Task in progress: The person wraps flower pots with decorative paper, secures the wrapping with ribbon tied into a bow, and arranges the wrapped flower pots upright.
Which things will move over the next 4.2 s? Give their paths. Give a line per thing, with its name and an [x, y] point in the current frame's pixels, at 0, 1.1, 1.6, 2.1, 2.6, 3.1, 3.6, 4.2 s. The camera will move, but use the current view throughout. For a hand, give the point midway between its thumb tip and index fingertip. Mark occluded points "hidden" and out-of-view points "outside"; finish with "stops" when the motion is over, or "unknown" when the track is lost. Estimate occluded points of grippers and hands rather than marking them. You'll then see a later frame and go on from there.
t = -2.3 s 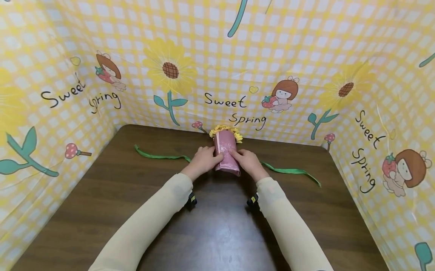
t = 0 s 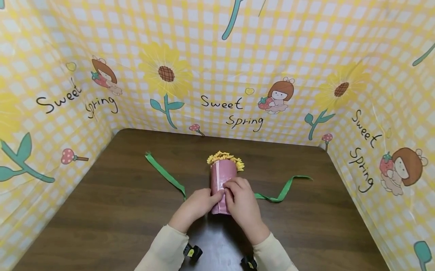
pink-wrapped yellow flower pot: [223, 181] [222, 181] [223, 179] [223, 168] [221, 175] [224, 183] stops
green ribbon: [260, 196] [200, 200] [256, 193] [255, 193] [231, 177] [226, 177] [230, 175] [232, 176]
left hand: [213, 196] [165, 175] [220, 153] [236, 181] [211, 184] [214, 189] stops
right hand: [218, 186] [213, 187] [213, 187] [216, 188] [211, 185] [224, 173] [240, 171] [277, 185]

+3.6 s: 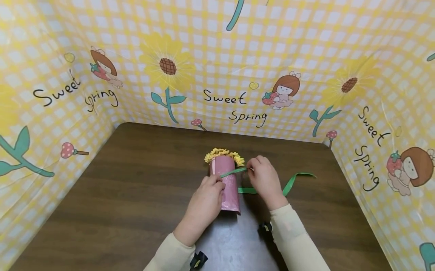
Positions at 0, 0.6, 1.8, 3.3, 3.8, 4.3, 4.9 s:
pink-wrapped yellow flower pot: [226, 181] [227, 180] [229, 189] [225, 182] stops
green ribbon: [232, 172] [234, 173] [183, 162] [228, 174] [229, 174] [226, 175] [225, 177]
left hand: [217, 188] [218, 187] [218, 187] [215, 176] [216, 176] [215, 178] [215, 172]
right hand: [242, 168] [279, 182] [178, 150] [228, 170] [229, 172] [225, 176] [222, 181]

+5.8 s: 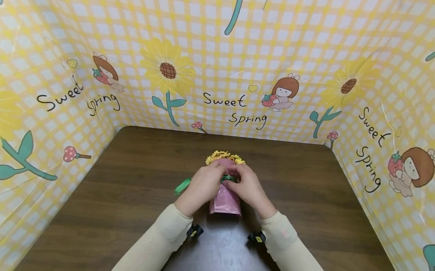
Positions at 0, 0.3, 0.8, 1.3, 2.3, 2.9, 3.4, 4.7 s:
right hand: [218, 178] [221, 178] [220, 178] [224, 180] [227, 177] [230, 170] [232, 167] [230, 175]

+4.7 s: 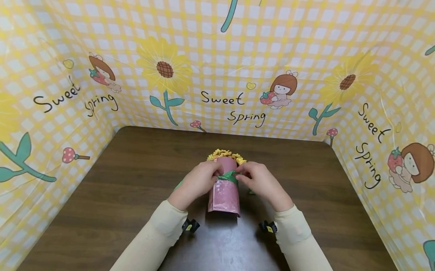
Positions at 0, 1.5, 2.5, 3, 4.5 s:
left hand: [212, 175] [207, 174] [205, 174] [204, 172] [209, 176]
right hand: [228, 174] [242, 176] [244, 178] [243, 175] [230, 153]

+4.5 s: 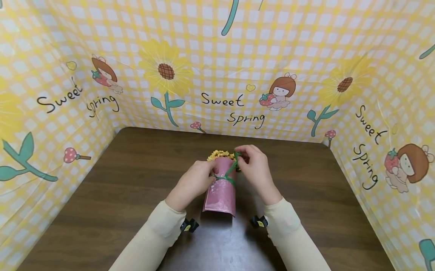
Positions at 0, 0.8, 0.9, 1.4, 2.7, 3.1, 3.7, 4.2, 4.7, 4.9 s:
green ribbon: [226, 176] [223, 176] [223, 176] [222, 175] [215, 175] [215, 174] [217, 175] [224, 181] [225, 177] [224, 177]
left hand: [209, 176] [210, 178] [210, 177] [211, 167] [203, 165] [202, 163] [203, 163] [215, 182] [216, 183] [211, 172]
right hand: [230, 154] [218, 156] [220, 160] [216, 173] [215, 173] [214, 174] [218, 171] [220, 168] stops

